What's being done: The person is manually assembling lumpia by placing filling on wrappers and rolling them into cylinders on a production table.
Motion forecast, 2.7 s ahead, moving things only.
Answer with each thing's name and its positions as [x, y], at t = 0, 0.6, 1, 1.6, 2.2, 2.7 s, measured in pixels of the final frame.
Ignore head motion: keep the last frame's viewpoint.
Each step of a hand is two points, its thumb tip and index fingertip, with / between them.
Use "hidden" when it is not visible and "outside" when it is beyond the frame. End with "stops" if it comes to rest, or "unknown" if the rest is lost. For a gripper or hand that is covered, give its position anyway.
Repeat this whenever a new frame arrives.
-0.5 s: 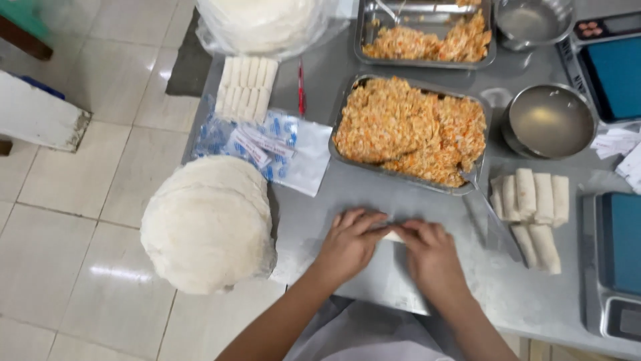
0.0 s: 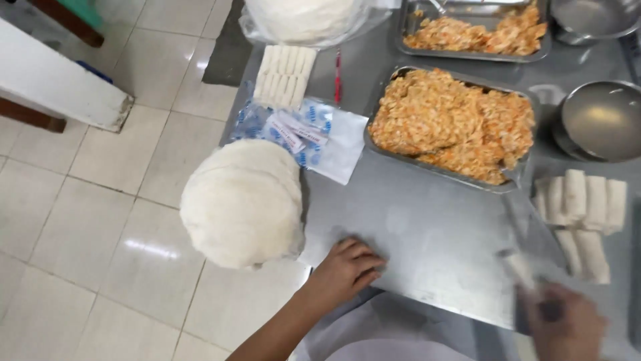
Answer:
rolled lumpia: [521, 271] [554, 251] stops
round white lumpia wrapper: hidden [238, 198] [379, 225] [409, 224] [406, 226] [420, 223]
left hand: [377, 270]/[381, 261] [290, 213]/[287, 204] [321, 204]/[322, 198] [436, 270]/[437, 276] [409, 250]/[421, 247] [430, 269]/[436, 251]
right hand: [517, 287]/[533, 284] [456, 300]/[452, 289] [470, 255]/[429, 239] [453, 275]/[446, 260] [454, 280]/[456, 261] [452, 267]/[461, 232]

